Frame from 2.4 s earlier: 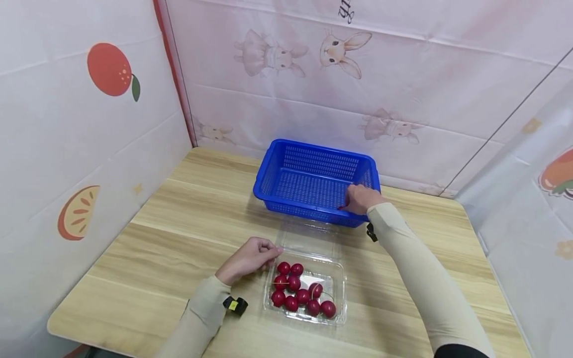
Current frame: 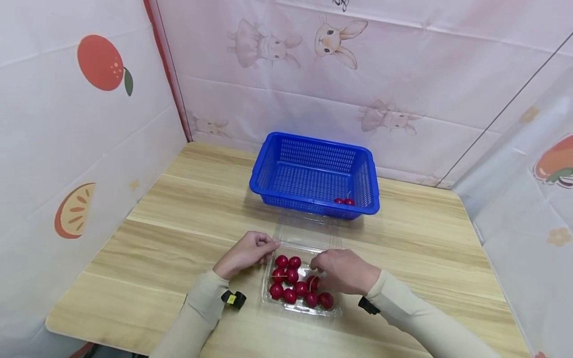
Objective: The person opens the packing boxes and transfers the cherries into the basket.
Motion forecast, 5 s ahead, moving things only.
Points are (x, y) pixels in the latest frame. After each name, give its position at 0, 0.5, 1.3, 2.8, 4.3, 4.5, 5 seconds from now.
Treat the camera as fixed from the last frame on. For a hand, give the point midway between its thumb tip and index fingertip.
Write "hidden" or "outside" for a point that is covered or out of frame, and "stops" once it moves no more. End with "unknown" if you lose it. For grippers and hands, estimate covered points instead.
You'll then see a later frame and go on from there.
red cherry: (313, 282) (313, 281) (313, 279) (332, 225) (338, 191) (335, 193) (333, 196)
right hand: (312, 281) (310, 287) (308, 286) (328, 232) (331, 197) stops

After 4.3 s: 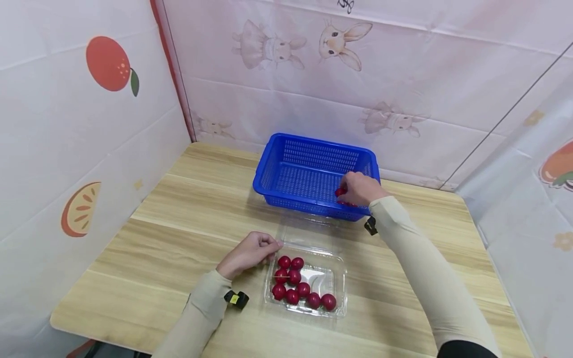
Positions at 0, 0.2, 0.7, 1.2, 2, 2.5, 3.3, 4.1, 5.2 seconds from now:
red cherry: (341, 192) (338, 194) (337, 197) (327, 192) stops
red cherry: (329, 301) (329, 301) (329, 301) (329, 301) (329, 301) (329, 301) (329, 301) (329, 303) (329, 280)
right hand: (334, 198) (333, 200) (332, 201) (334, 198) (323, 220) (317, 260) (322, 288) (324, 304) (325, 287)

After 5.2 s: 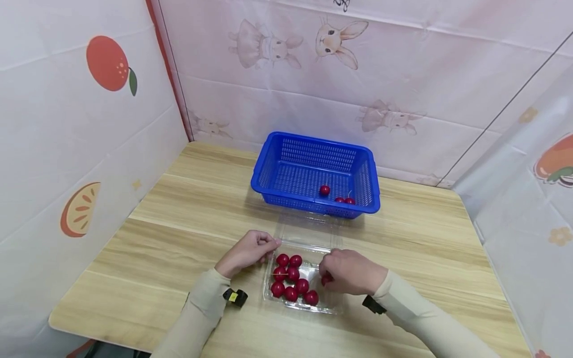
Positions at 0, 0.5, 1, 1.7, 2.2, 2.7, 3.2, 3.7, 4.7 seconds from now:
red cherry: (327, 277) (330, 261) (336, 236) (345, 202) (349, 187) (349, 188) (346, 193) hidden hidden
right hand: (323, 284) (325, 268) (328, 242) (337, 205) (342, 190) (342, 193) (341, 198) (342, 196) (315, 231)

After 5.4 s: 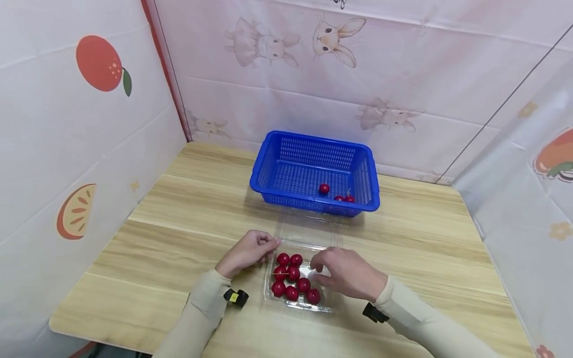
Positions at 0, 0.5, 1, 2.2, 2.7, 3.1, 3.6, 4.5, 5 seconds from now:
red cherry: (312, 295) (312, 295) hidden (318, 277) (327, 251) (339, 226) (344, 199) (345, 183) (341, 190)
right hand: (309, 275) (313, 292) (310, 299) (312, 283) (320, 256) (330, 229) (337, 202) (335, 188) (334, 194)

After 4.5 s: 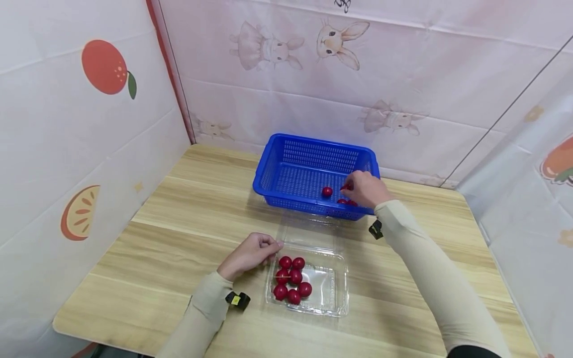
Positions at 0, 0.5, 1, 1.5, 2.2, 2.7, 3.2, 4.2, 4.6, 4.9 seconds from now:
red cherry: (347, 187) (343, 194) (326, 198) stops
right hand: (338, 191) (336, 198) (337, 196) (336, 198) (307, 252) (301, 276) (300, 282) (292, 278) (288, 282) (291, 284)

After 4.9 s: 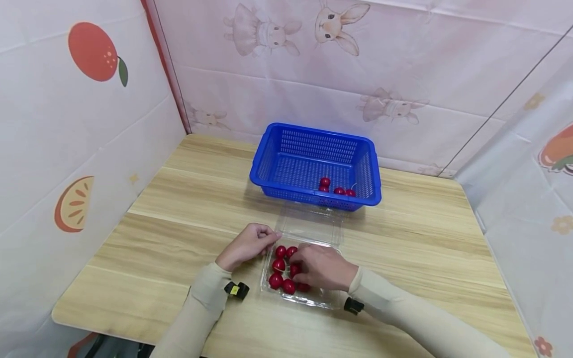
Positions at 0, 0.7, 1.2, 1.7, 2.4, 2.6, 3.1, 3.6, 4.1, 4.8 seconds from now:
red cherry: (295, 270) (311, 243) (324, 219) (337, 198) (351, 175) (353, 174) (352, 181) (349, 186) (339, 182) (339, 182)
right hand: (289, 276) (303, 249) (315, 225) (328, 203) (343, 179) (345, 177) (345, 186) (344, 189) (345, 188) (315, 224)

